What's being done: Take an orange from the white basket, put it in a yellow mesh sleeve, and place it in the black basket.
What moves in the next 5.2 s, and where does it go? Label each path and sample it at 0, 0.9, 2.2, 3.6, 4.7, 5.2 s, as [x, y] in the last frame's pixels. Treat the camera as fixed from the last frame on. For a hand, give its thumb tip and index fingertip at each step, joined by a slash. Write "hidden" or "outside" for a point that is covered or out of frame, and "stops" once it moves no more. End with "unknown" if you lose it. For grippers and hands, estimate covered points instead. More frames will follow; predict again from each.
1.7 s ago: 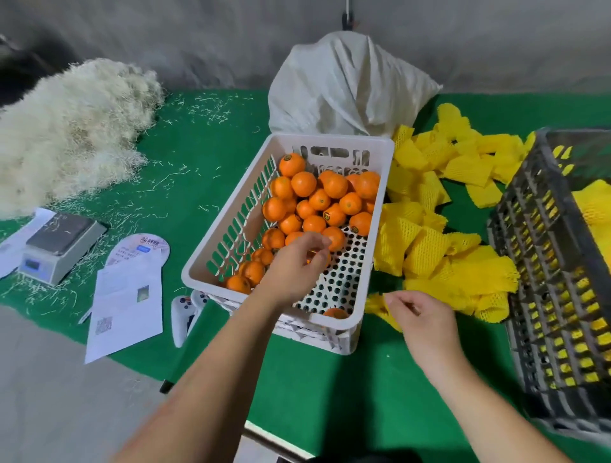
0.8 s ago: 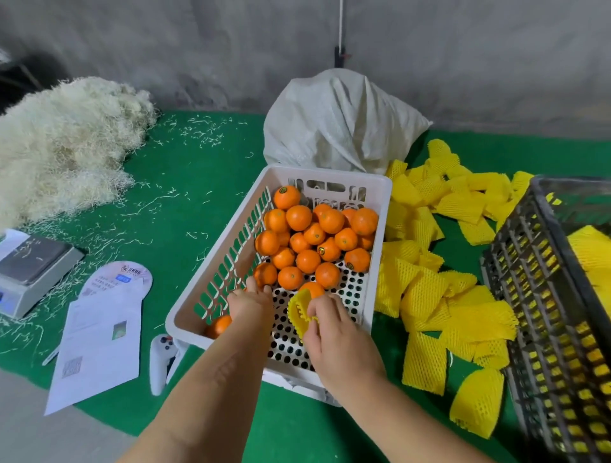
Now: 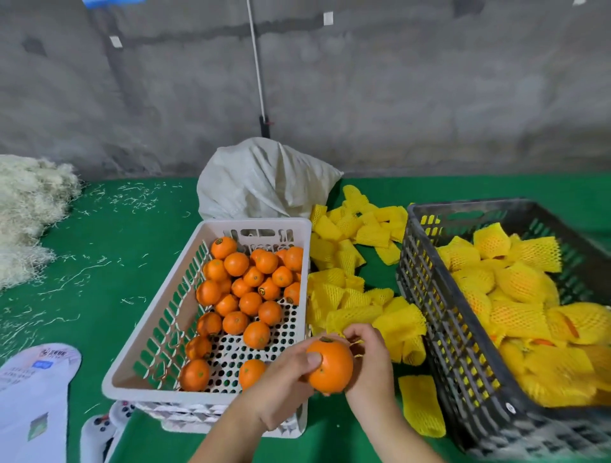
orange: [330, 367] [322, 338] [318, 335] [538, 302] hidden hidden
yellow mesh sleeve: [354, 347] [326, 302] [313, 327] [526, 295] hidden [530, 343]
orange: [252, 374] [252, 374] [252, 374] hidden [266, 366] [305, 296]
yellow mesh sleeve: [364, 373] [364, 373] [364, 373] [364, 373] [330, 349] [340, 327]
left hand: [331, 356]/[344, 342] [331, 346]/[318, 312] [325, 361]/[306, 317] [314, 339]/[313, 316] [263, 378]/[274, 355] [308, 305]/[299, 280]
right hand: [333, 353]/[338, 340] [346, 330]/[337, 320] [338, 360]/[338, 346] [488, 295]/[569, 314] [346, 350]/[350, 330] [355, 313]/[353, 313]

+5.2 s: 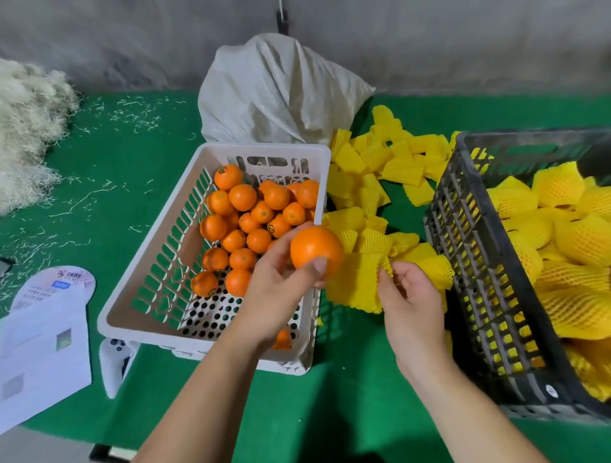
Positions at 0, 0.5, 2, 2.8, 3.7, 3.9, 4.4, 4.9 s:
orange: [317, 250] [340, 307] [324, 298] [326, 299] [334, 308] [347, 313] hidden hidden
yellow mesh sleeve: [357, 282] [370, 290] [325, 264] [328, 278] [331, 287] [341, 292] [585, 254] [602, 273]
left hand: [320, 260]/[311, 226] [346, 323]/[350, 290] [327, 297]/[326, 277] [341, 324]/[317, 257] [345, 324]/[326, 269] [353, 337]/[337, 272] [338, 316]/[345, 292] [294, 268]/[296, 258]
right hand: [377, 269]/[375, 270] [368, 292]/[369, 279] [327, 326]/[343, 274] [342, 327]/[352, 296] [304, 334]/[326, 296] [314, 340]/[344, 292] [529, 239]/[525, 225] [398, 320]/[393, 295]

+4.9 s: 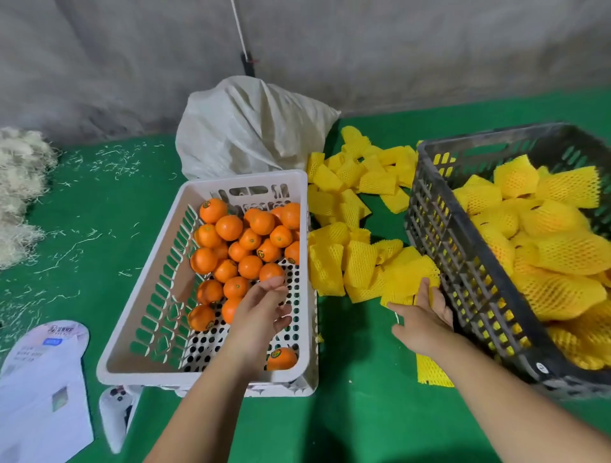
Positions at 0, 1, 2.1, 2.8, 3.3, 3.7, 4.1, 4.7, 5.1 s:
orange: [272, 274] hidden [325, 325] [310, 305] [308, 311] [305, 313] [308, 305] [301, 299] [320, 305]
yellow mesh sleeve: [412, 277] [341, 277] [351, 295] [322, 279] [317, 300] [309, 304] [310, 298] [303, 293] [320, 300]
left hand: [285, 288]/[286, 279] [261, 312]/[272, 272] [324, 334]/[334, 303] [321, 325]/[306, 277] [317, 317]/[301, 294] [327, 330]/[298, 294] [319, 322]/[299, 278] [316, 313]/[283, 270] [335, 322]/[296, 269]
right hand: [393, 325]/[385, 301] [349, 293]/[359, 272] [347, 294]/[355, 297] [334, 310]/[328, 286] [327, 337]/[334, 320] [330, 334]/[326, 327] [335, 325]/[336, 310] [318, 322]/[324, 309] [301, 315]/[327, 274]

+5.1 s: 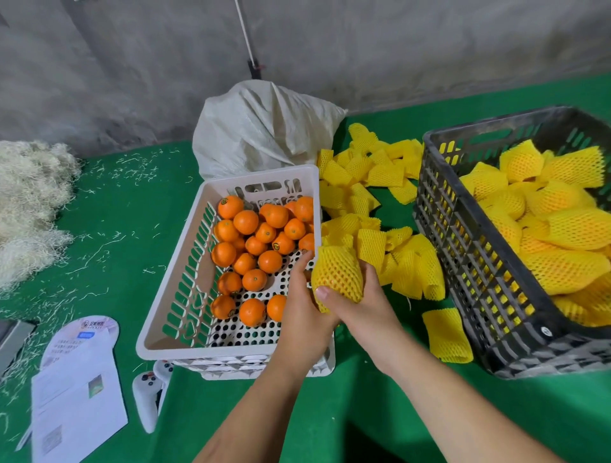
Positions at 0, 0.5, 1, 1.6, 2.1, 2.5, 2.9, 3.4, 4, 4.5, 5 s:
yellow mesh sleeve: [337, 275] outside hidden hidden hidden hidden hidden hidden hidden hidden hidden
orange: [252, 312] [252, 312] [252, 312] [247, 307] [263, 277] [327, 281] [324, 291] [334, 289] [335, 307] [317, 288] [310, 278]
yellow mesh sleeve: hidden hidden [411, 267] [332, 255] [343, 256] [345, 264] [351, 281] [365, 277] [353, 267] [328, 256] [313, 256]
left hand: [351, 296]/[313, 249] [330, 284]/[324, 263] [321, 282]/[324, 269] [278, 330]/[273, 292] [278, 277]/[269, 282] [325, 272]/[331, 274] [337, 284]/[328, 265] [346, 285]/[330, 255] [348, 296]/[351, 281] [318, 273]/[291, 255] [324, 282]/[306, 260]
right hand: [321, 285]/[343, 253] [609, 194]/[520, 189] [397, 304]/[390, 299] [339, 262]/[337, 258] [350, 251]/[348, 250] [353, 243]/[353, 245] [359, 274]/[353, 266] [362, 270]/[361, 257] [350, 272]/[354, 263] [343, 286]/[341, 276] [335, 286]/[336, 284]

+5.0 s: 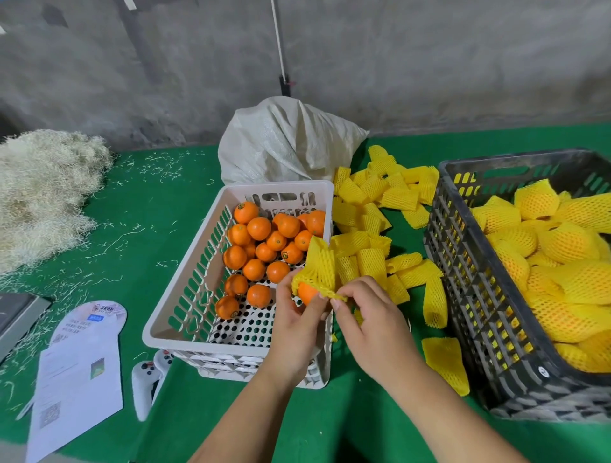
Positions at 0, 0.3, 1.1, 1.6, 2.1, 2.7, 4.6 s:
orange: [313, 289] [326, 296] [317, 285] [318, 284] [359, 295] [390, 274] hidden
yellow mesh sleeve: [318, 268] [326, 269] [322, 273] [318, 277] [359, 289] [382, 276] hidden
left hand: [326, 294]/[311, 271] [341, 307]/[317, 268] [316, 293]/[318, 295] [326, 307]/[309, 287] [319, 296]/[323, 289] [351, 328]/[348, 302] unknown
right hand: [335, 299]/[337, 297] [349, 295]/[344, 275] [339, 306]/[338, 298] [339, 309]/[344, 303] [355, 291]/[360, 276] [375, 275]/[399, 257] [329, 271]/[331, 240]

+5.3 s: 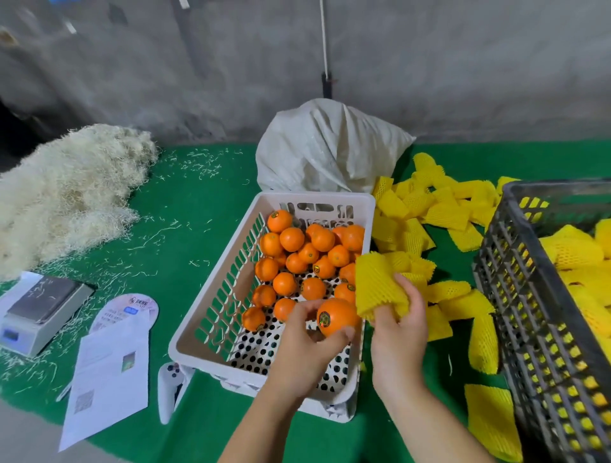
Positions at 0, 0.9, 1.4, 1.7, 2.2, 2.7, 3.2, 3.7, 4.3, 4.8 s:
orange: [337, 317] [371, 370] [385, 386] [363, 360] [366, 345] [372, 352] [369, 331] [423, 322] hidden hidden
yellow mesh sleeve: [379, 284] [410, 360] [405, 353] [381, 337] [372, 328] [376, 338] [372, 323] [424, 319] hidden hidden
left hand: [353, 328]/[331, 303] [377, 363]/[379, 336] [395, 385]/[393, 354] [379, 370]/[355, 319] [380, 368]/[361, 323] [384, 369]/[371, 322] [390, 355]/[353, 316] [400, 367]/[379, 310] [377, 334]/[374, 319] [365, 315]/[364, 308]
right hand: [377, 304]/[392, 274] [414, 361]/[411, 345] [404, 363]/[408, 357] [392, 369]/[392, 368] [393, 355]/[385, 343] [391, 359]/[381, 330] [398, 349]/[392, 328] [394, 326]/[433, 301] [520, 307]/[521, 289] [408, 368]/[405, 339]

